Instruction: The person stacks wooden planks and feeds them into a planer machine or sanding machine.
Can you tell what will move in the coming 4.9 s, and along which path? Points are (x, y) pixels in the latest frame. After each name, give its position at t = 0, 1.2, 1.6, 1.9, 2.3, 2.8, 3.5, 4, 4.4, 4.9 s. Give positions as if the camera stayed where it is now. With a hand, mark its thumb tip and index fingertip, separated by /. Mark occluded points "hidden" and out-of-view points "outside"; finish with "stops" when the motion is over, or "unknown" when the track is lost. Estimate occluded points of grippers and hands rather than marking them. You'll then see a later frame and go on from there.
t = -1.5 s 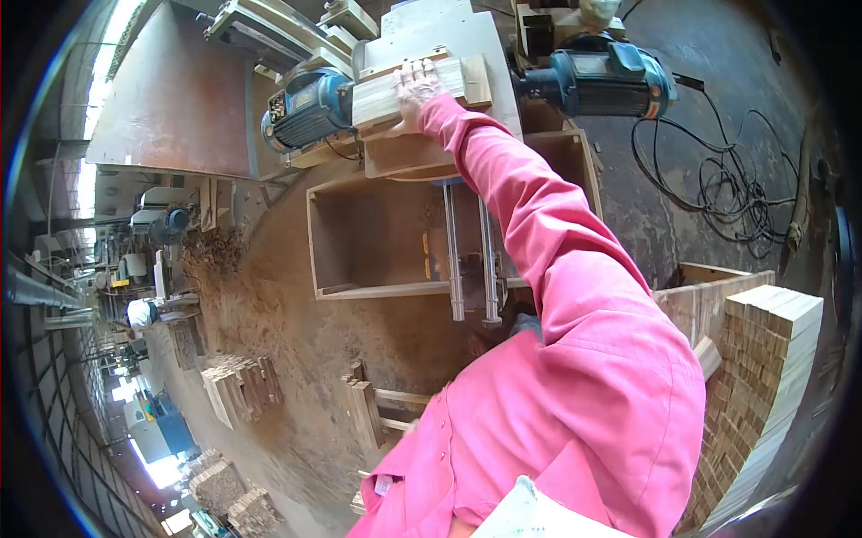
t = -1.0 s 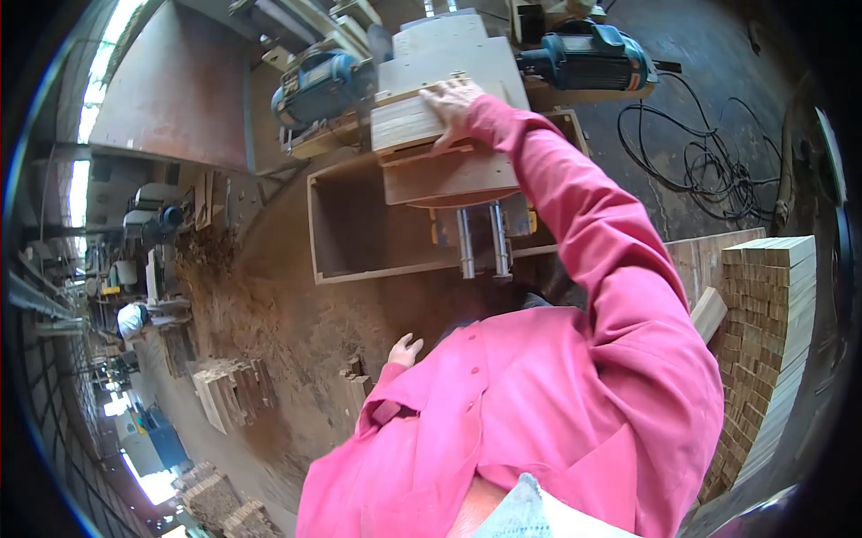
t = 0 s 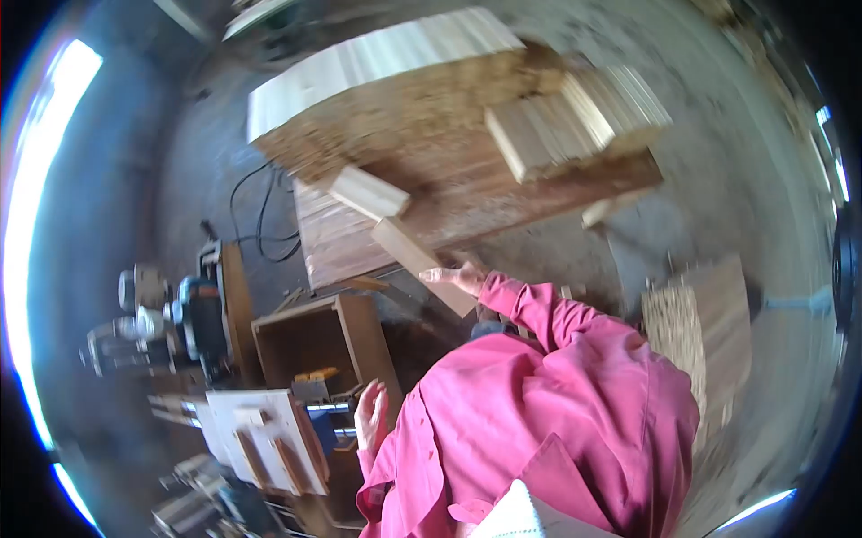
short bundle of wooden slats: (424, 266) (499, 155) (500, 155) (495, 145) (498, 143) (498, 143) (498, 143) hidden hidden hidden
short bundle of wooden slats: (369, 194) (369, 194) (369, 194) (369, 194) (372, 196) (402, 203) (592, 144) (596, 126) (587, 126) (581, 148)
left hand: (383, 394)/(377, 381) (502, 140)/(500, 153) (504, 144)/(498, 150) (503, 161)/(501, 151) (380, 219)/(407, 171) (405, 215)/(409, 166) (596, 131)/(593, 141) (584, 111)/(581, 117) (580, 110)/(578, 101) (589, 245)/(594, 234)
right hand: (425, 279)/(423, 264) (523, 171)/(516, 185) (512, 165)/(521, 177) (524, 159)/(522, 176) (541, 237)/(538, 246) (549, 285)/(546, 290) (609, 175)/(599, 181) (622, 137)/(618, 130) (619, 135)/(611, 141) (565, 373)/(551, 376)

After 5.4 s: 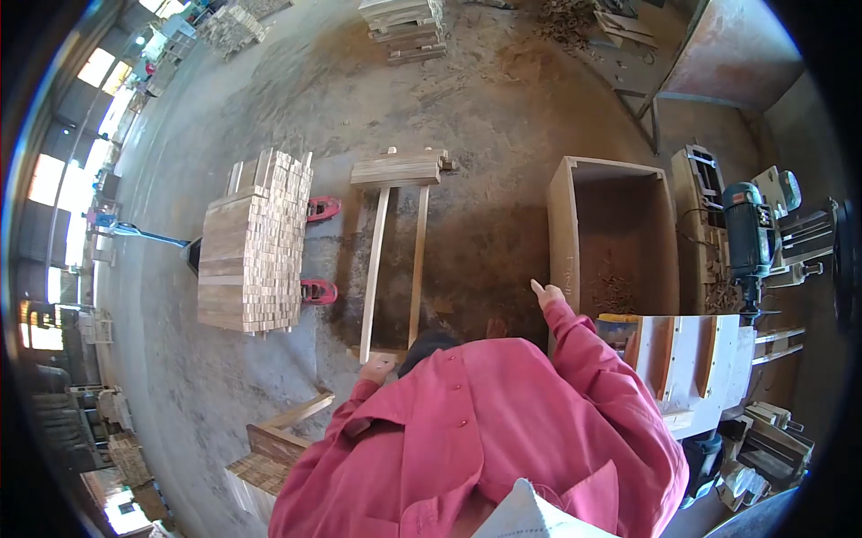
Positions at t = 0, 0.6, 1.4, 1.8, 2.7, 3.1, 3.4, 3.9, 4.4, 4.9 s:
long bundle of wooden slats: (396, 178) (396, 178) (396, 180) (398, 188) (468, 134) (589, 151) (719, 183) (773, 347) (782, 318) (702, 312)
left hand: (394, 364)/(381, 352) (407, 254)/(398, 256) (392, 165)/(396, 178) (392, 173)/(397, 183) (472, 166)/(462, 137) (562, 193)/(577, 147) (686, 234)/(698, 220) (762, 370)/(773, 365) (744, 345)/(755, 336) (720, 261)/(707, 256)
right hand: (528, 282)/(542, 291) (544, 289)/(547, 308) (512, 258)/(518, 277) (506, 260)/(512, 278) (533, 311)/(542, 316) (564, 303)/(585, 307) (637, 234)/(697, 251) (733, 345)/(769, 373) (716, 361)/(746, 377) (686, 342)/(720, 345)

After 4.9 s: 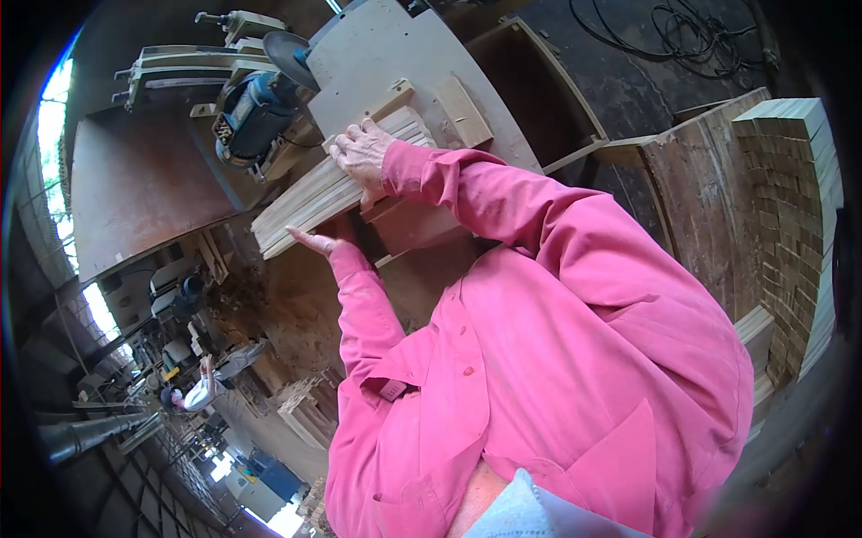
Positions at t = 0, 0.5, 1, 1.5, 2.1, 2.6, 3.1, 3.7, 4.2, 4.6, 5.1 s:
long bundle of wooden slats: (337, 182) (354, 172) (352, 174) (358, 189) (366, 191) (366, 193) (370, 189) (362, 199) (369, 190) (356, 207) (335, 180)
left hand: (281, 232)/(296, 208) (284, 244)/(307, 221) (264, 230)/(275, 226) (270, 246)/(282, 238) (276, 246)/(281, 238) (277, 243)/(286, 244) (278, 247)/(283, 243) (277, 250)/(276, 247) (278, 247)/(275, 242) (331, 248)/(282, 225) (326, 227)/(288, 184)
right hand: (370, 204)/(336, 148) (393, 193)/(363, 130) (389, 194)/(359, 131) (396, 212)/(361, 142) (406, 222)/(376, 156) (407, 221)/(378, 157) (411, 221)/(380, 156) (402, 223)/(368, 156) (415, 215)/(377, 153) (409, 218)/(373, 158) (396, 184)/(357, 127)

